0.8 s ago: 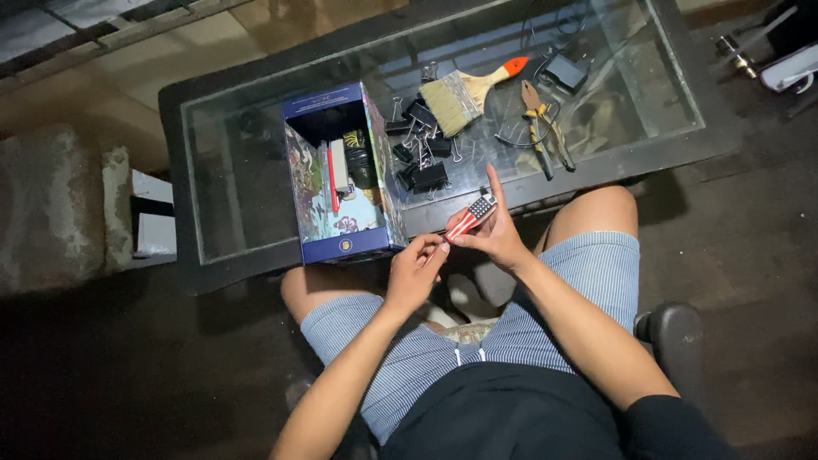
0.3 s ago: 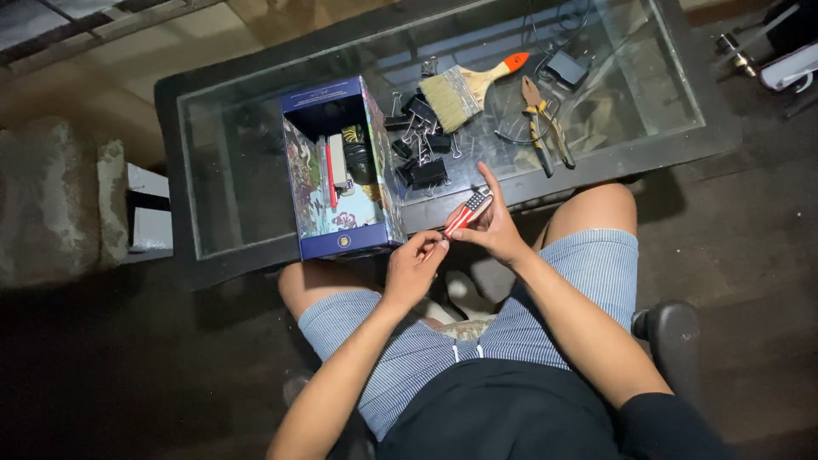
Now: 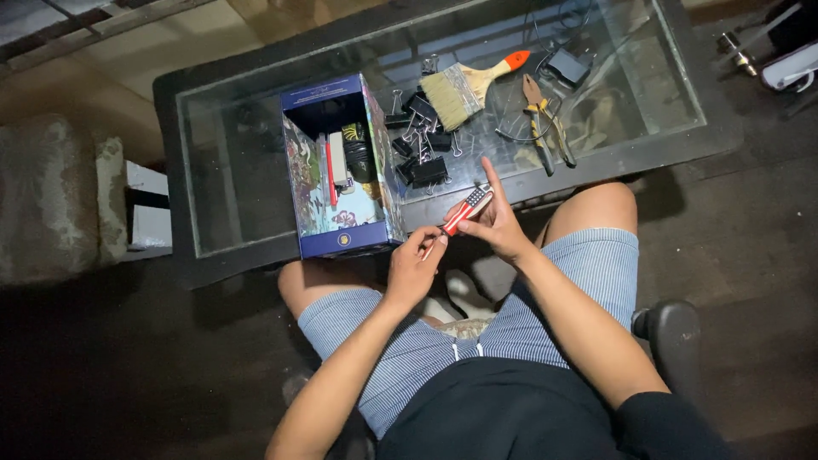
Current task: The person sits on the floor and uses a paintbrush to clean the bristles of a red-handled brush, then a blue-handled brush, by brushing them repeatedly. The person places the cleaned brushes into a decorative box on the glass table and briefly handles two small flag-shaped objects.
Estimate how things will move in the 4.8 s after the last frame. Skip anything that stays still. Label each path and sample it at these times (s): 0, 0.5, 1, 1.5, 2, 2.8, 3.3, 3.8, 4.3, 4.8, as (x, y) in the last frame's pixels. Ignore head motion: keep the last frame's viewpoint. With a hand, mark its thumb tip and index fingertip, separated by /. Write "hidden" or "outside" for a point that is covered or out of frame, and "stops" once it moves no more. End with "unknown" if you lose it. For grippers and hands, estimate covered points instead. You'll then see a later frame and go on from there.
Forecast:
small American flag patterned case: (468, 208) (462, 217) (478, 191) (481, 180) (479, 188) (463, 213) (462, 211) (461, 211) (476, 199) (470, 215)
small American flag patterned case: (429, 249) (431, 244) (432, 234) (430, 235) (437, 227) (437, 229) (436, 231) (440, 229) (450, 229) (437, 222)
left hand: (442, 241)/(442, 238) (437, 241)/(419, 208) (430, 231)/(425, 209) (431, 232)/(432, 216) (455, 246)/(425, 210) (461, 249)/(435, 220) (461, 248)/(435, 220) (455, 240)/(441, 217) (458, 241)/(450, 230) (447, 242)/(445, 234)
right hand: (457, 229)/(487, 158) (457, 227)/(464, 178) (467, 204)/(485, 165) (474, 191)/(489, 169) (468, 207)/(490, 178) (462, 231)/(469, 219) (463, 231)/(469, 219) (461, 231)/(468, 218) (469, 225)/(472, 210) (471, 233)/(468, 233)

